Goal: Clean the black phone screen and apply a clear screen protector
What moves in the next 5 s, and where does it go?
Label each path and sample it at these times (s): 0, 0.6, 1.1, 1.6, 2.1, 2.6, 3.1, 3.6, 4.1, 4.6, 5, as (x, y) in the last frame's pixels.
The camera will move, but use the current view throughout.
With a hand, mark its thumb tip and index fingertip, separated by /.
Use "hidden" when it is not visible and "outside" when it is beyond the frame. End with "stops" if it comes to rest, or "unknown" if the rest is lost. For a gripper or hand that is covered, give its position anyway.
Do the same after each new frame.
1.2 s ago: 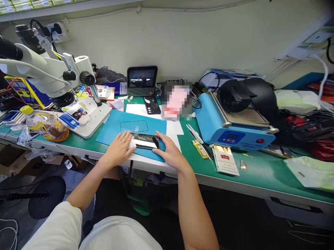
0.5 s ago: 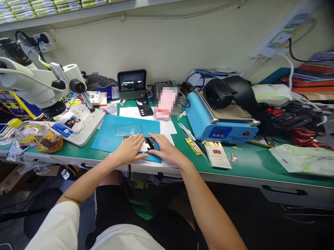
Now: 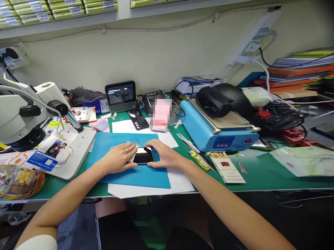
white cleaning wipe: (131, 154) (132, 160) (130, 157) (131, 155) (131, 154) (133, 159) (149, 160) (149, 159) (150, 160) (152, 159) (153, 160)
left hand: (138, 166)/(139, 149) (141, 171)/(140, 159) (140, 171)/(140, 166) (137, 168)/(135, 166) (138, 168)/(135, 166) (136, 168)/(140, 158) (155, 182)/(157, 156) (157, 183)/(156, 158) (157, 183)/(155, 158) (159, 181)/(154, 158) (158, 186)/(158, 162)
right hand: (148, 163)/(143, 147) (151, 167)/(146, 150) (138, 151)/(131, 138) (137, 150)/(128, 137) (134, 141)/(127, 130) (154, 174)/(147, 144) (152, 170)/(147, 141) (153, 172)/(147, 140) (155, 173)/(149, 139) (157, 172)/(151, 139) (162, 169)/(152, 139)

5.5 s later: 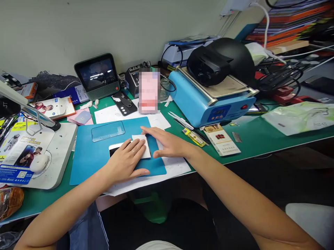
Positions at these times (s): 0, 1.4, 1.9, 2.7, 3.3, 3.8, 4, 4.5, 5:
white cleaning wipe: (141, 147) (131, 149) (134, 155) (109, 148) (112, 149) (115, 154) (114, 157) (131, 144) (140, 146)
left hand: (152, 177)/(148, 148) (138, 164)/(136, 152) (140, 171)/(138, 153) (111, 154)/(114, 157) (113, 163)/(121, 157) (116, 176)/(121, 159) (118, 182)/(121, 161) (139, 180)/(140, 146) (150, 180)/(143, 144)
right hand: (153, 160)/(139, 127) (150, 163)/(138, 130) (148, 161)/(136, 136) (148, 155)/(137, 134) (148, 156)/(137, 135) (148, 155)/(137, 135) (148, 155)/(137, 135) (147, 156)/(136, 133) (147, 161)/(137, 130)

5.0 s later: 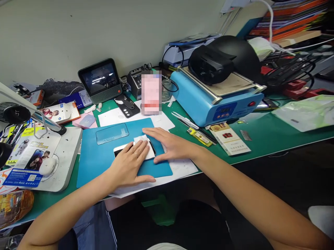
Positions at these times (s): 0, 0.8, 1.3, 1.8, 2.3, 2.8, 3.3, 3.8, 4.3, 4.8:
white cleaning wipe: (144, 147) (142, 145) (146, 150) (116, 156) (116, 158) (138, 148) (146, 147) (143, 146) (139, 145) (147, 153)
left hand: (156, 182)/(147, 146) (157, 179)/(148, 144) (154, 180)/(151, 149) (122, 186)/(123, 157) (121, 186)/(121, 157) (150, 182)/(145, 148) (163, 184)/(152, 146) unknown
right hand: (152, 163)/(140, 132) (152, 165)/(140, 132) (152, 165)/(139, 132) (153, 167)/(139, 134) (154, 166)/(139, 133) (155, 165)/(139, 132) (165, 153)/(142, 129) (168, 150)/(141, 131) stops

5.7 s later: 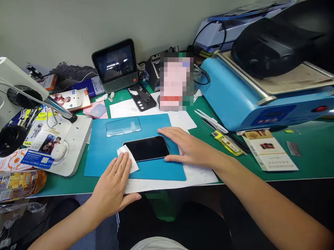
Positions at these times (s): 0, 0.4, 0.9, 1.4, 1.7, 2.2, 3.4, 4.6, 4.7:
white cleaning wipe: (128, 159) (128, 153) (148, 143) (159, 144) (150, 138) (159, 148) (144, 152) (153, 143) (159, 142)
left hand: (142, 196)/(134, 159) (145, 179)/(134, 150) (160, 165)/(157, 137) (169, 169)/(170, 143) (151, 160)/(157, 139) (167, 172)/(168, 148) (149, 173)/(151, 148) (173, 166)/(158, 140) (181, 167)/(164, 140)
right hand: (163, 159)/(155, 131) (165, 158)/(157, 131) (163, 155)/(159, 125) (164, 157)/(165, 121) (162, 159)/(162, 121) (164, 167)/(167, 119) (164, 157)/(164, 120) (163, 166)/(159, 127) (163, 165)/(159, 127)

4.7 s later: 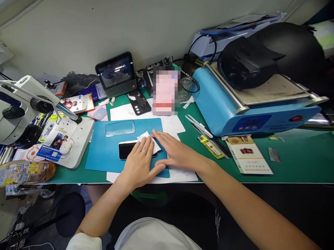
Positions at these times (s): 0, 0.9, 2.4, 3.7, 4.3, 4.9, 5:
white cleaning wipe: (149, 143) (122, 153) (123, 153) (122, 152) (153, 146) (123, 152) (124, 148)
left hand: (165, 165)/(155, 141) (131, 172)/(127, 151) (130, 168)/(128, 148) (131, 170)/(127, 149) (171, 171)/(160, 145) (131, 166)/(130, 148) (134, 163)/(130, 145)

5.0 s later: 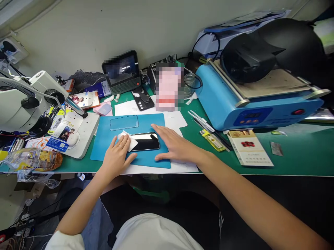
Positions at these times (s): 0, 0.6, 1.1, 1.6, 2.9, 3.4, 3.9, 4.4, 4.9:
white cleaning wipe: (127, 141) (123, 146) (113, 143) (113, 144) hidden (108, 137) stops
clear screen protector: (124, 123) (124, 123) (124, 123) (128, 124) (142, 145) stops
left hand: (136, 154)/(134, 137) (124, 150)/(127, 145) (113, 145)/(114, 144) (112, 145)/(108, 133) (136, 159)/(131, 137) (137, 155)/(133, 137) (133, 156)/(132, 136) stops
right hand: (153, 160)/(150, 124) (153, 158)/(150, 126) (132, 132)/(125, 113) (137, 130)/(128, 116) (157, 159)/(150, 134) (155, 152)/(147, 140) (155, 150)/(145, 139) stops

